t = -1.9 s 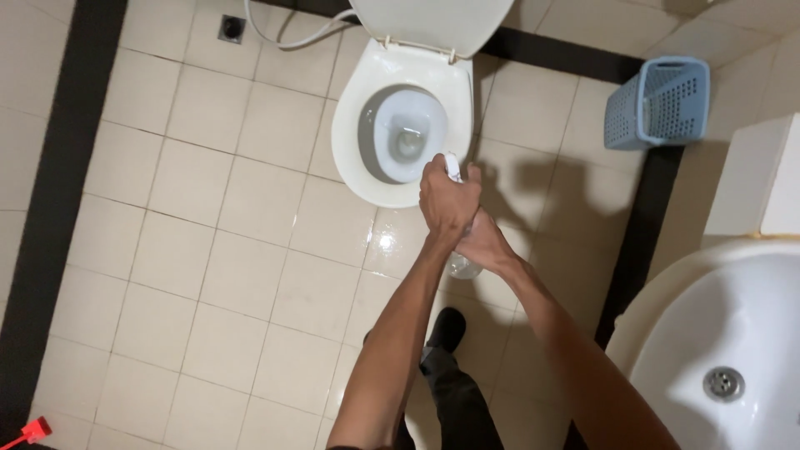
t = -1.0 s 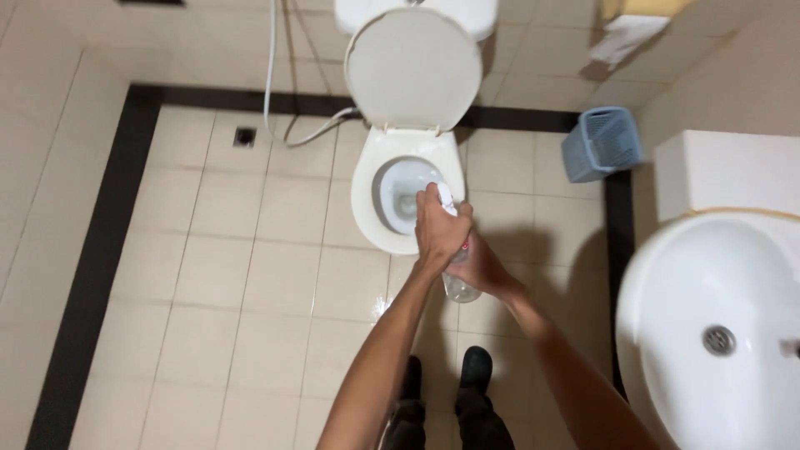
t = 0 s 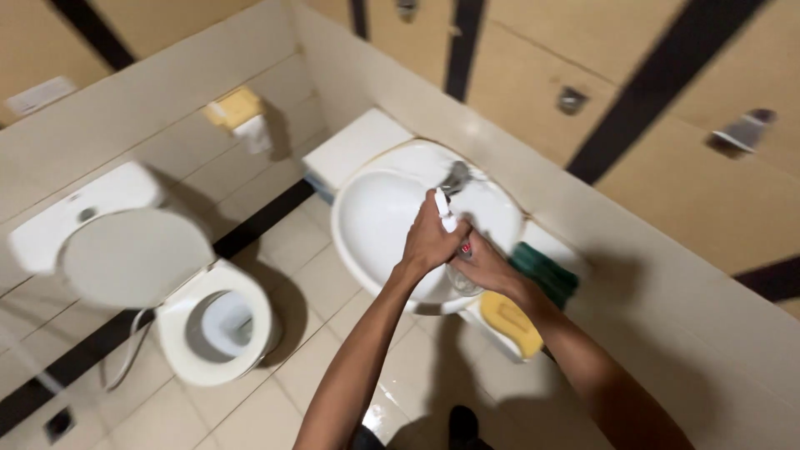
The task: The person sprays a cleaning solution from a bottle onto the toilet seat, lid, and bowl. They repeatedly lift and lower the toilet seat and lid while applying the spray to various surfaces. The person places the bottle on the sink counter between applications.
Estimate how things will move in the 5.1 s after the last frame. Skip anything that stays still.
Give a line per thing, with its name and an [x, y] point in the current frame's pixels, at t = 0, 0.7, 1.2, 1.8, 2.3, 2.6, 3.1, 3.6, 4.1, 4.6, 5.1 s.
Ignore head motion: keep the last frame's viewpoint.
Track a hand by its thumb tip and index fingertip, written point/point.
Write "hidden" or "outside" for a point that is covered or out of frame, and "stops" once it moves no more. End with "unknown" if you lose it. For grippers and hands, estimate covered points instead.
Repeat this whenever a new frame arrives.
clear spray bottle with white trigger: [458, 245] [591, 252] [577, 239] [571, 246] [569, 247] [572, 242] [572, 242] [572, 242] hidden hidden hidden
left hand: [466, 223]/[445, 201] [618, 257]/[608, 222] [598, 234]/[590, 207] [589, 238]/[584, 214] [592, 237]/[581, 211] [559, 240]/[545, 206] [428, 284]/[415, 253] [227, 395]/[200, 371] [205, 395]/[190, 387] [204, 360]/[195, 351] [209, 363]/[205, 352]
right hand: [447, 258]/[456, 221] [612, 261]/[613, 236] [594, 241]/[596, 226] [590, 241]/[593, 221] [583, 249]/[583, 235] [587, 260]/[602, 249] [477, 282]/[471, 264] [312, 346]/[307, 315] [253, 336]/[250, 315] [242, 323]/[238, 312] [246, 329]/[239, 324]

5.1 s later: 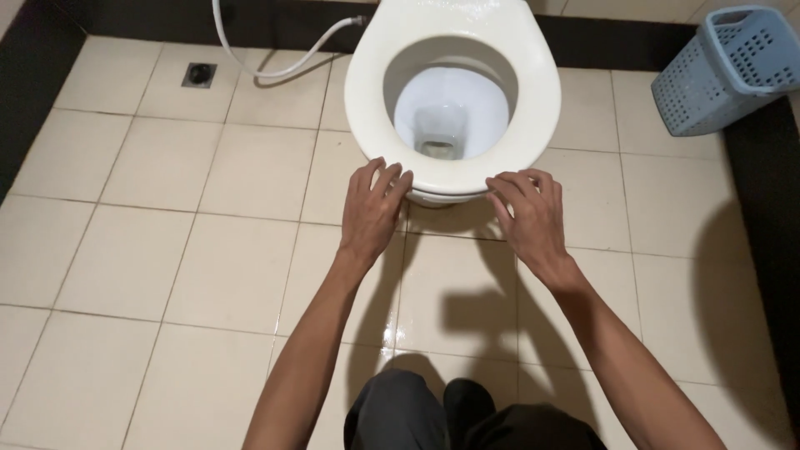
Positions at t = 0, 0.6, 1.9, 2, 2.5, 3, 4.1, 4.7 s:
white toilet seat ring: [451, 95] [451, 95] [454, 108] [453, 109] [453, 108] [451, 110] [472, 27] [472, 8]
left hand: [396, 195]/[408, 174] [398, 210]/[409, 192] [399, 208]/[408, 192] [398, 208]/[409, 192] [404, 204]/[410, 191] [393, 210]/[405, 188] [420, 27]/[431, 11] outside
right hand: [490, 201]/[490, 182] [484, 218]/[485, 202] [488, 212]/[488, 200] [489, 211]/[488, 201] [489, 211]/[490, 200] [485, 215]/[489, 201] [541, 16]/[546, 5] outside

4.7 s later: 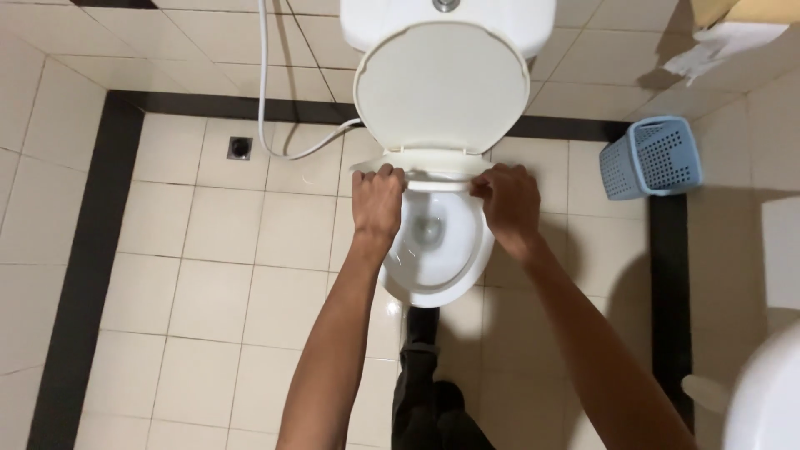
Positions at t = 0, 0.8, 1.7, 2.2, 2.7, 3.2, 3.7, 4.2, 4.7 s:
white toilet seat ring: [431, 174] [443, 123] [444, 122] [446, 122] [450, 117] [435, 153] stops
left hand: [393, 190]/[397, 188] [411, 77]/[409, 71] [416, 120]/[410, 67] [419, 136]/[411, 72] [412, 147]/[396, 82] [383, 236]/[353, 152] outside/[454, 429] outside outside
right hand: [478, 185]/[476, 190] [484, 111]/[497, 77] [476, 131]/[507, 71] [476, 131]/[510, 66] [508, 145]/[539, 68] [643, 272]/[743, 172] outside outside outside

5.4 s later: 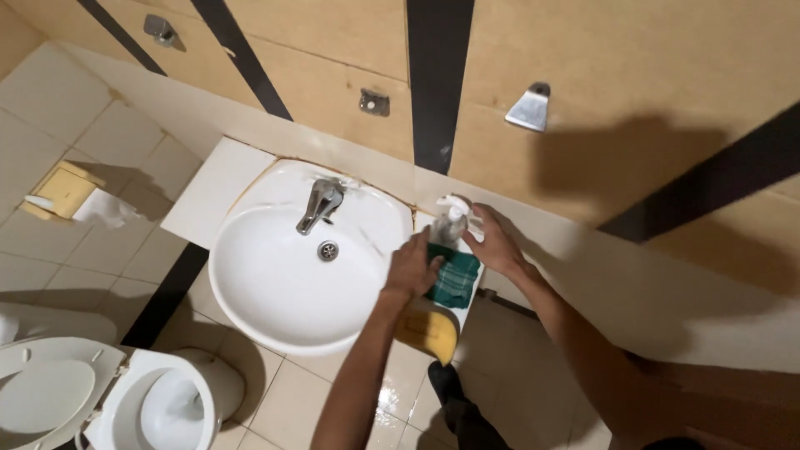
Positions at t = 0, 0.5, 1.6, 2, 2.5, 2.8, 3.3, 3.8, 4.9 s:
clear spray bottle with white trigger: [452, 221] [456, 222] [198, 344] outside outside outside outside [1, 386] outside
left hand: [438, 260]/[426, 227] [455, 254]/[444, 215] [238, 373]/[186, 349] outside outside [12, 417]/outside [12, 396]/outside [16, 391]/outside [23, 428]/outside
right hand: [463, 233]/[475, 206] [456, 222]/[459, 201] [147, 399]/[138, 333] outside outside outside outside outside outside

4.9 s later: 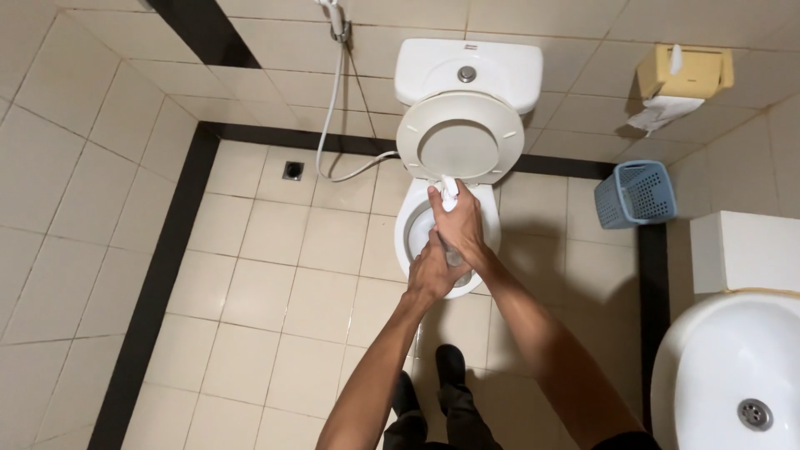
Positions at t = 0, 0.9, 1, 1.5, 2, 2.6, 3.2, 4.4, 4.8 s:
clear spray bottle with white trigger: [454, 233] [422, 248] [422, 252] [408, 288] [422, 260] [435, 248] [442, 244] [507, 255] [502, 264]
left hand: [476, 265]/[434, 225] [407, 234]/[414, 232] [415, 237]/[416, 249] [423, 247]/[419, 235] [427, 220]/[416, 220] [434, 202]/[436, 219] [446, 205]/[435, 210] [518, 217]/[501, 215] [513, 227]/[497, 229]
right hand: [431, 188]/[440, 187] [409, 283]/[419, 238] [401, 293]/[417, 245] [389, 313]/[406, 261] [407, 278]/[410, 251] [424, 266]/[427, 243] [430, 263]/[433, 236] [490, 271]/[488, 260] [488, 284]/[489, 274]

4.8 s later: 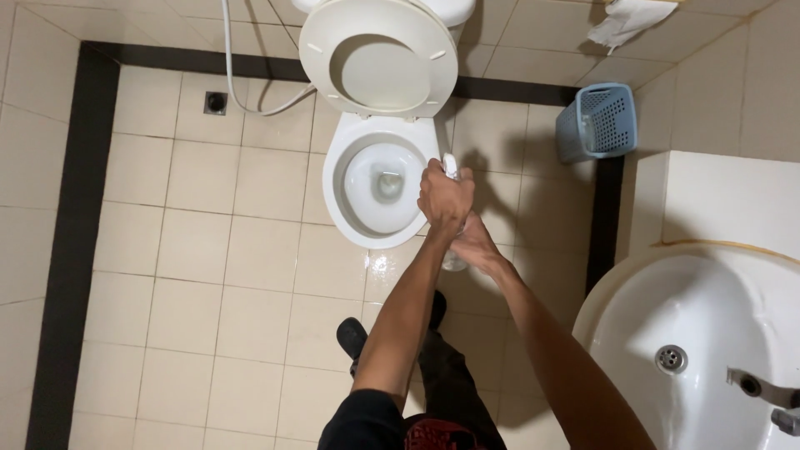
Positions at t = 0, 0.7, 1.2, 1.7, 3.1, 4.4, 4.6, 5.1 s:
clear spray bottle with white trigger: [452, 214] [442, 226] [397, 231] [376, 236] [404, 228] [457, 246] [460, 246] [459, 253]
left hand: [465, 172]/[448, 173] [449, 185]/[433, 190] [397, 188]/[381, 190] [371, 192]/[364, 200] [406, 193]/[397, 201] [471, 217]/[457, 211] [473, 212]/[461, 213] [474, 227]/[459, 217]
right hand: [437, 236]/[439, 224] [428, 251]/[431, 232] [384, 257]/[390, 227] [364, 259]/[371, 224] [396, 249]/[401, 219] [442, 264]/[449, 239] [444, 264]/[452, 241] [443, 273]/[448, 248]

